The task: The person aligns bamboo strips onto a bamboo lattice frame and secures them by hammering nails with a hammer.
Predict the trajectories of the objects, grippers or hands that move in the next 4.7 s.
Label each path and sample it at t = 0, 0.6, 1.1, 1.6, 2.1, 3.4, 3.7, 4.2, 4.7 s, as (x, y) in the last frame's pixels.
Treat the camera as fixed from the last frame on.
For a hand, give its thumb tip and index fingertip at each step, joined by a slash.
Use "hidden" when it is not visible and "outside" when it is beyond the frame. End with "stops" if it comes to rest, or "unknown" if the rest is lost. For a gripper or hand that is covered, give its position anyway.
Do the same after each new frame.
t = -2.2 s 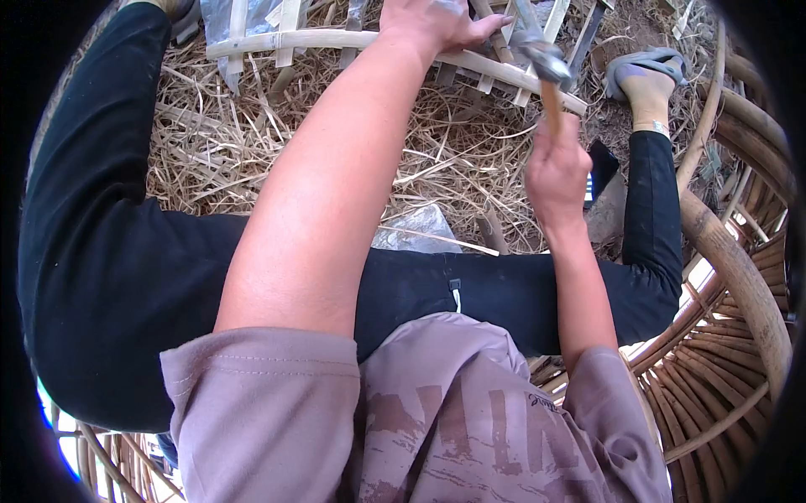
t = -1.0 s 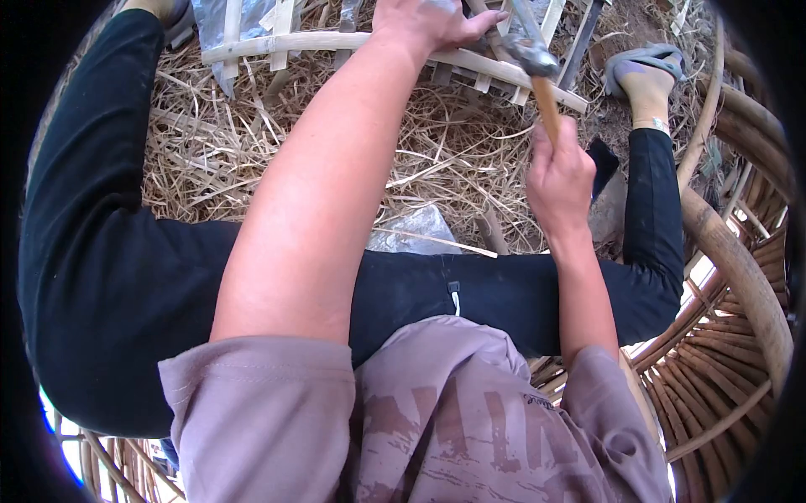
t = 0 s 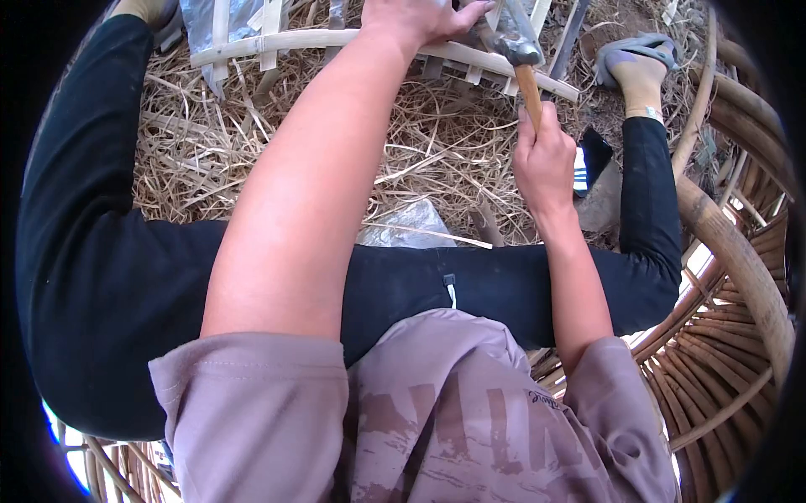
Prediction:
ball-peen hammer with wooden handle: (526, 82) (572, 101) (528, 86) (537, 106) (557, 116) (548, 98) (558, 112) (545, 92) (565, 123)
right hand: (524, 112)/(530, 112) (541, 114)/(557, 104) (520, 119)/(530, 112) (520, 123)/(531, 118) (523, 119)/(535, 115) (527, 118)/(540, 109) (525, 115)/(534, 111) (527, 118)/(538, 116) (522, 118)/(529, 113)

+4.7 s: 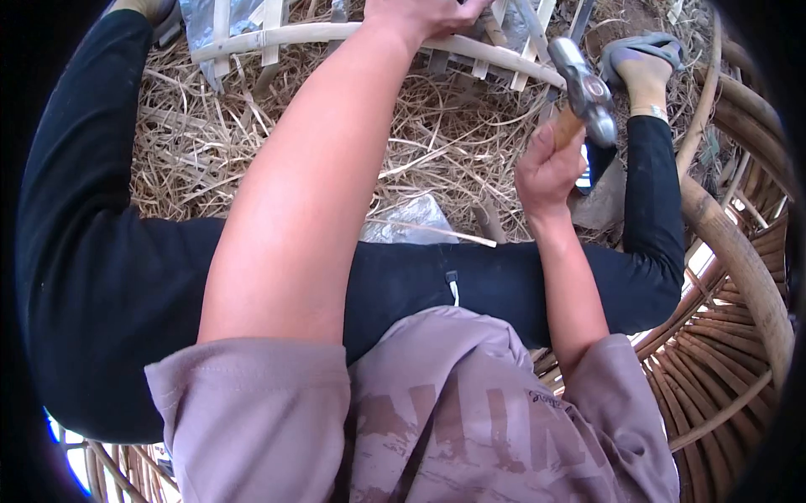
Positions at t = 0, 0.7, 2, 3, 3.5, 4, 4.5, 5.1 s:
ball-peen hammer with wooden handle: (572, 119) (537, 85) (570, 99) (563, 100) (558, 92) (554, 71) (564, 75) (565, 74)
right hand: (528, 114)/(534, 109) (533, 108)/(539, 107) (588, 93)/(594, 79) (583, 90)/(598, 86) (589, 84)/(597, 80) (585, 77)/(594, 74) (575, 98)/(584, 78) (567, 117)/(560, 118)

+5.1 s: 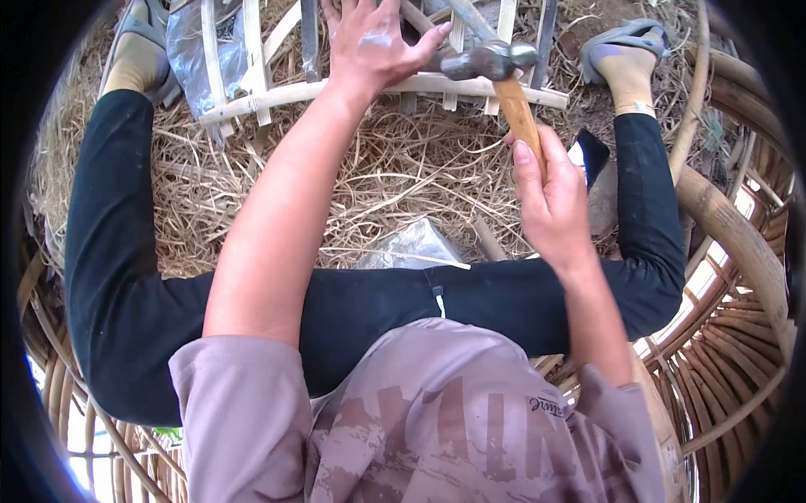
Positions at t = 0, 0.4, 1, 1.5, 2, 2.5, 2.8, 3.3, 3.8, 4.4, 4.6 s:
ball-peen hammer with wooden handle: (511, 101) (545, 129) (540, 136) (541, 92) (508, 40) (498, 37) (490, 34) (497, 40) stops
left hand: (440, 26)/outside (437, 33)/outside (441, 37)/(420, 1) (443, 44)/(430, 5) (440, 47)/(433, 6) (443, 48)/(432, 2) (446, 46)/(433, 1) (447, 47)/(435, 3) (445, 45)/(438, 6) stops
right hand: (516, 145)/(513, 144) (530, 153)/(513, 157) (528, 160)/(510, 161) (520, 111)/(515, 122) (466, 76)/(497, 65) (461, 69)/(493, 56) (456, 66)/(490, 49) (460, 65)/(490, 57) (471, 67)/(492, 62) (461, 65)/(491, 62) (461, 66)/(492, 64)

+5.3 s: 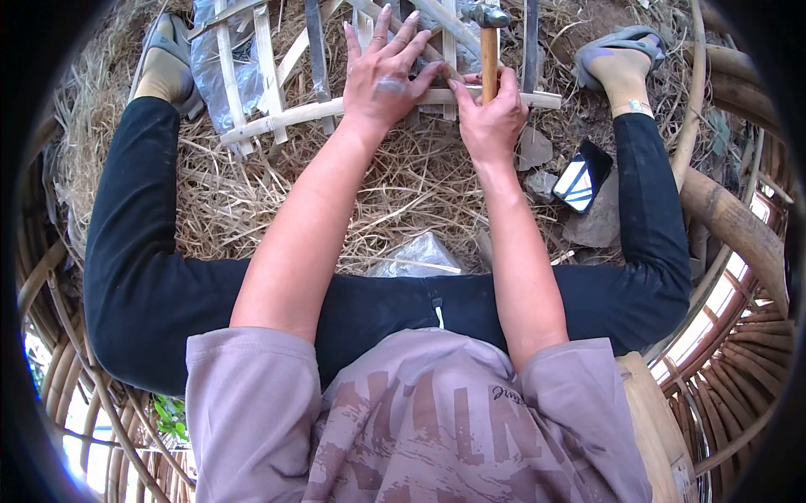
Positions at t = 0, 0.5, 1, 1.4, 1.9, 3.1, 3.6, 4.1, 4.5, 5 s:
ball-peen hammer with wooden handle: (489, 59) (486, 59) (483, 59) (489, 126) (500, 134) (484, 115) (521, 148) (495, 117) (484, 116) (525, 130)
left hand: (441, 67)/(429, 29) (440, 65)/(427, 28) (442, 64)/(429, 29) (440, 64)/(430, 28) (439, 64)/(426, 31) (434, 58)/(424, 23) (430, 61)/(421, 27) (432, 54)/(424, 20) stops
right hand: (451, 81)/(478, 75) (452, 79)/(477, 75) (454, 79)/(481, 72) (487, 153)/(496, 141) (482, 153)/(495, 139) (477, 141)/(486, 136) (488, 148)/(497, 143) (478, 138)/(490, 136) (474, 140)/(484, 141) (512, 142)/(521, 129)

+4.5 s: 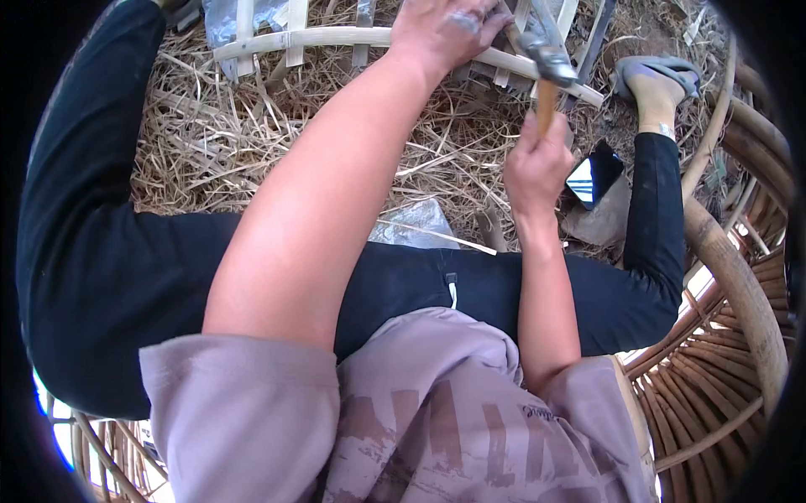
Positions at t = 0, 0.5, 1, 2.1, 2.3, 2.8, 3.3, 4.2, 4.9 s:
ball-peen hammer with wooden handle: (547, 94) (603, 126) (587, 116) (583, 127) (580, 139) (568, 82) (585, 130) (587, 115) (566, 83)
right hand: (531, 115)/(537, 118) (588, 132)/(598, 123) (604, 116)/(612, 107) (600, 98)/(607, 95) (597, 107)/(606, 106) (598, 86)/(603, 82) (606, 98)/(614, 96) (600, 100)/(613, 96) (588, 90)/(596, 89)

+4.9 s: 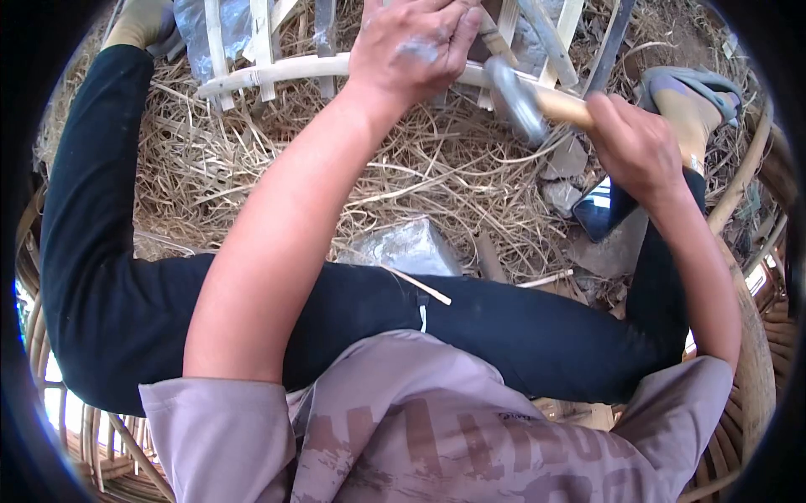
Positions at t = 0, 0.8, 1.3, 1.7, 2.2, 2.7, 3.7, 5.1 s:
ball-peen hammer with wooden handle: (560, 107) (560, 109) (558, 125) (573, 128) (568, 95) (595, 159) (583, 174) (571, 93)
right hand: (589, 117)/(599, 116) (589, 124)/(599, 119) (591, 126)/(596, 122) (587, 119)/(598, 116) (589, 111)/(602, 106) (587, 137)/(611, 132) (594, 151)/(617, 154) (587, 122)/(605, 117)

